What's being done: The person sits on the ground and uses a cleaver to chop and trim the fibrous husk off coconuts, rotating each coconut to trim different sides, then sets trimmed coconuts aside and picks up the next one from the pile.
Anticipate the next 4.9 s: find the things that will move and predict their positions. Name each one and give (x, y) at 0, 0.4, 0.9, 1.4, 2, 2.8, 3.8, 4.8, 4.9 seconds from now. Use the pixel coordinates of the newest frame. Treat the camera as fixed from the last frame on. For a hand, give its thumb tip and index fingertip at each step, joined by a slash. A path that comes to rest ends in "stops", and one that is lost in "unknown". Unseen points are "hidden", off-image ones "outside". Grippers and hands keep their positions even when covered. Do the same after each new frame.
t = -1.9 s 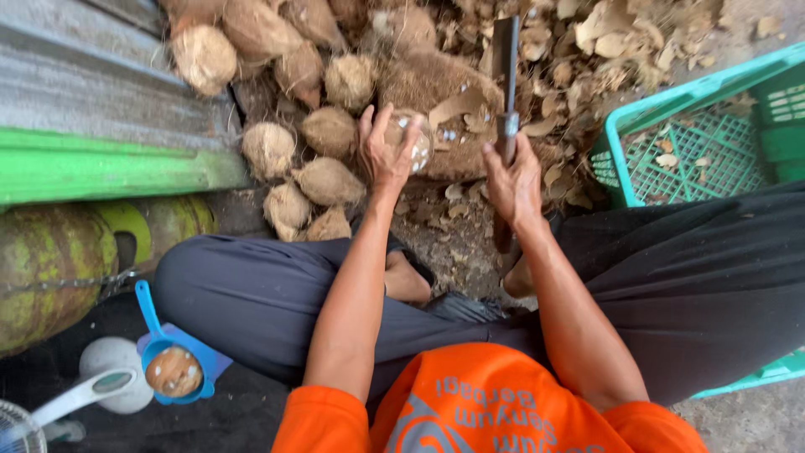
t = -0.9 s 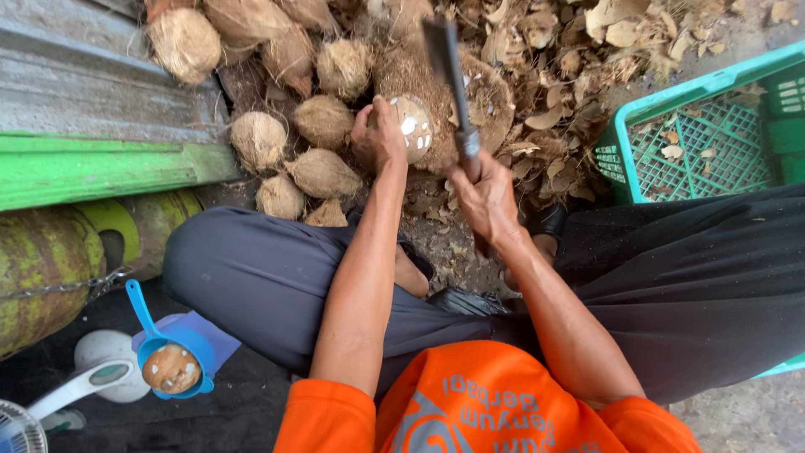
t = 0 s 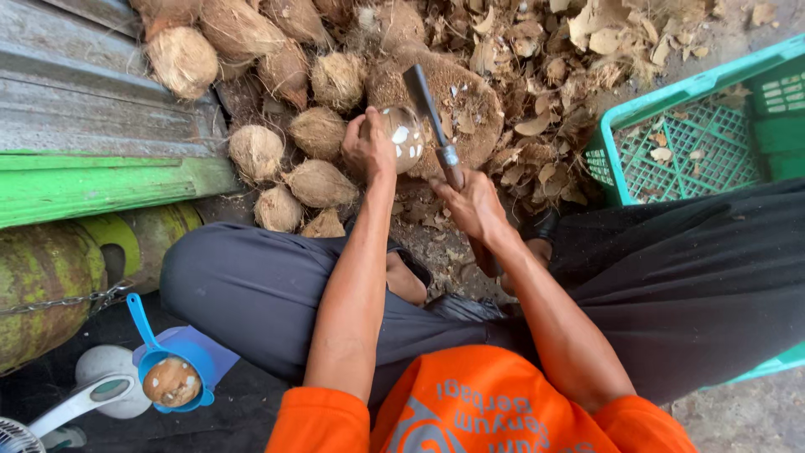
cleaver with wooden handle: (448, 156) (447, 166) (442, 169) (457, 152) (462, 165) (467, 152) (447, 167) (447, 161) (448, 159)
left hand: (367, 110)/(372, 120) (369, 105)/(375, 116) (381, 106)/(362, 115) (380, 113)/(374, 116) (392, 116)/(379, 115) (377, 101)/(388, 119) (377, 98)/(383, 108) (395, 99)/(363, 87) (413, 109)/(372, 86)
right hand: (433, 181)/(450, 197) (435, 185)/(443, 201) (428, 189)/(442, 204) (444, 174)/(456, 189) (448, 186)/(457, 203) (446, 169)/(453, 188) (437, 188)/(447, 199) (433, 181)/(448, 199) (433, 179)/(449, 198)

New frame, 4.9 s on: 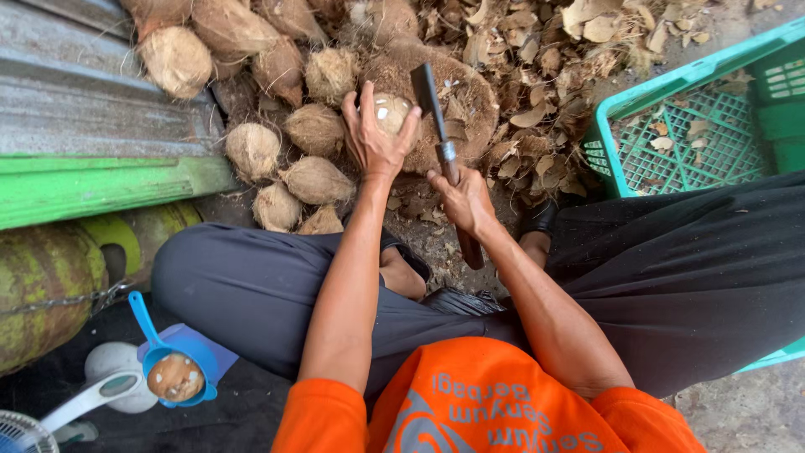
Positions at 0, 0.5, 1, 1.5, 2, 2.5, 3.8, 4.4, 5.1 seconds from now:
cleaver with wooden handle: (445, 154) (440, 157) (443, 159) (436, 157) (431, 167) (477, 127) (457, 136) (453, 146) (455, 136)
left hand: (409, 104)/(367, 81) (370, 94)/(368, 109) (368, 96)/(372, 111) (368, 95)/(368, 111) (363, 92)/(364, 110) (383, 103)/(370, 105) (386, 104)/(375, 100) (387, 92)/(378, 102) (403, 110)/(380, 95)
right hand: (431, 173)/(447, 192) (428, 175)/(445, 192) (434, 178)/(448, 190) (423, 175)/(440, 192) (418, 186)/(430, 202) (456, 150)/(459, 164) (444, 163)/(465, 181) (439, 169)/(447, 180) (440, 172)/(452, 187)

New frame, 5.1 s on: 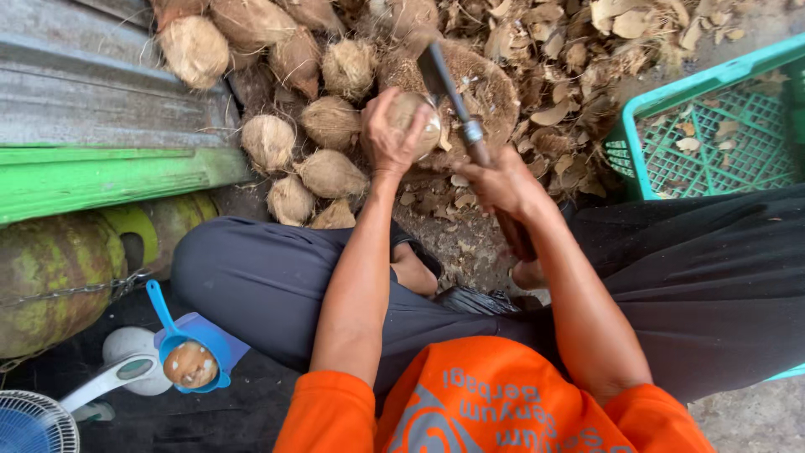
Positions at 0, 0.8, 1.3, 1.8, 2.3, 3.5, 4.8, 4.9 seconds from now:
cleaver with wooden handle: (472, 132) (458, 149) (467, 148) (458, 148) (457, 148) (473, 146) (480, 129) (480, 129)
shelled coconut with white patches: (409, 126) (404, 120) (400, 122) (406, 125) (404, 127) (398, 130) (463, 120) (461, 115)
left hand: (419, 104)/(395, 88) (410, 88)/(384, 102) (403, 96)/(380, 92) (408, 97)/(394, 95) (410, 102)/(394, 98) (416, 153)/(380, 93) (492, 157)/(445, 96) (491, 153)/(426, 78)
right hand: (455, 169)/(467, 184) (455, 168)/(460, 182) (455, 178)/(473, 188) (450, 169)/(461, 181) (446, 167)/(457, 182) (464, 164)/(478, 181) (485, 129)/(481, 81) (487, 130)/(488, 77)

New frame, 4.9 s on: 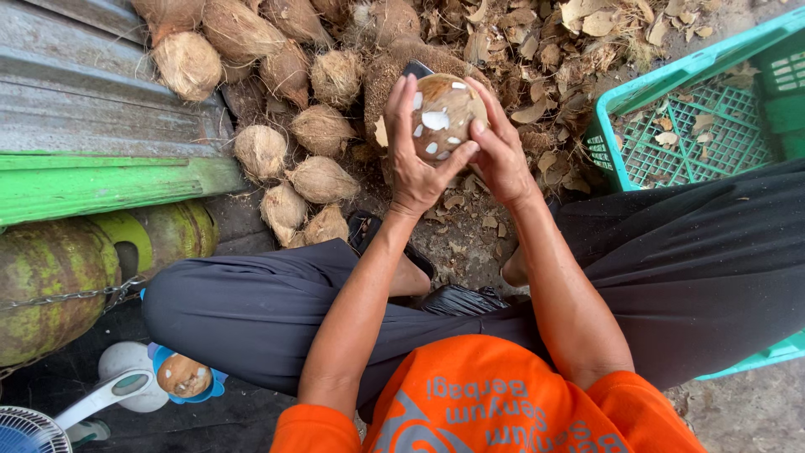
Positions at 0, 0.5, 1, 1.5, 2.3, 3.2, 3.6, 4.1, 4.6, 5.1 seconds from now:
cleaver with wooden handle: (463, 122) (463, 122) (449, 121) (465, 140) (463, 146) (458, 156) (467, 151) (465, 143) (453, 138) (450, 140)
shelled coconut with white patches: (444, 117) (412, 134) (350, 125) (332, 113) (405, 128) (406, 132) (403, 130) (400, 139) (388, 143) (606, 71)
left hand: (475, 152)/(408, 81) (425, 141)/(393, 103) (352, 124)/(320, 114) (319, 104)/(298, 104) (394, 102)/(391, 106) (395, 93)/(396, 104) (395, 99)/(395, 95) (388, 109)/(389, 103) (397, 136)/(362, 122) (466, 66)/(454, 45)
right hand: (469, 130)/(469, 80) (466, 136)/(474, 120) (462, 151)/(471, 126) (472, 167)/(474, 155) (465, 165)/(473, 170) (455, 166)/(462, 171) (458, 170)/(462, 172) (455, 158)/(462, 160) (456, 156)/(470, 135) (653, 100)/(626, 63)

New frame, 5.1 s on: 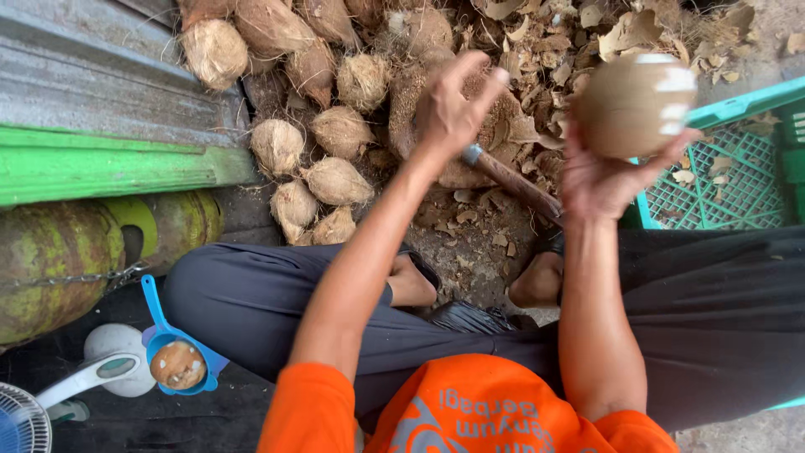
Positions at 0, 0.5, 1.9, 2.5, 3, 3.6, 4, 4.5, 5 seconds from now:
cleaver with wooden handle: (474, 155) (474, 155) (474, 155) (469, 157) (613, 141) (540, 140) (533, 138) (526, 163) (498, 179)
shelled coconut with white patches: (635, 106) (697, 196) (682, 226) (673, 213) stops
coconut with shaggy husk: hidden outside outside (334, 31) (417, 94) (437, 107) (462, 116) (461, 122) (449, 130)
left hand: (494, 84)/(483, 61) (450, 70)/(444, 32) outside (356, 19)/(293, 22) (446, 108)/(396, 75) (405, 82)/(403, 94) (440, 86)/(439, 95) (446, 97)/(441, 95) (443, 113)/(434, 93)
right hand: (679, 140)/(652, 99) (689, 186)/(748, 197) (652, 190)/(677, 180) (467, 187)/(476, 149) (584, 147)/(590, 143) (521, 148)/(534, 136) (518, 153)/(521, 162) (517, 160)/(516, 181) (490, 166)/(496, 184)

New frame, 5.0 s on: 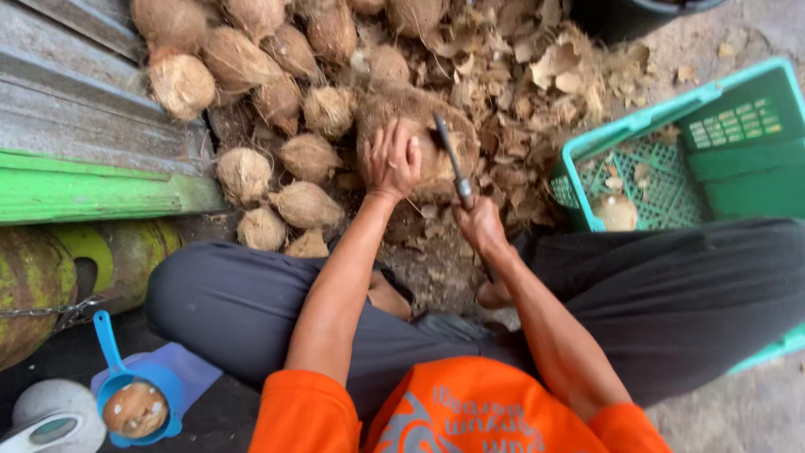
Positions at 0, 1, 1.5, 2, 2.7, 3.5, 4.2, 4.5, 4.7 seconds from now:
cleaver with wooden handle: (463, 187) (462, 187) (549, 114) (539, 137) (479, 162) (456, 185) (527, 138) (520, 142) (470, 172)
coconut with shaggy husk: (413, 151) (407, 150) (426, 141) (421, 139) (422, 141) (413, 138) (416, 142) (408, 145) (407, 148)
left hand: (407, 135)/(396, 118) (407, 136)/(399, 112) (414, 127)/(397, 128) (406, 127)/(384, 125) (404, 138)/(382, 133) (397, 145)/(378, 140) (388, 122)/(373, 135) (394, 118)/(389, 134) (396, 119)/(390, 130)
right hand: (454, 179)/(461, 195) (450, 206)/(464, 220) (505, 147)/(509, 160) (493, 158)/(491, 185) (459, 182)/(469, 200) (437, 204)/(439, 212) (506, 152)/(516, 156) (494, 163)/(495, 160) (461, 180)/(467, 194)

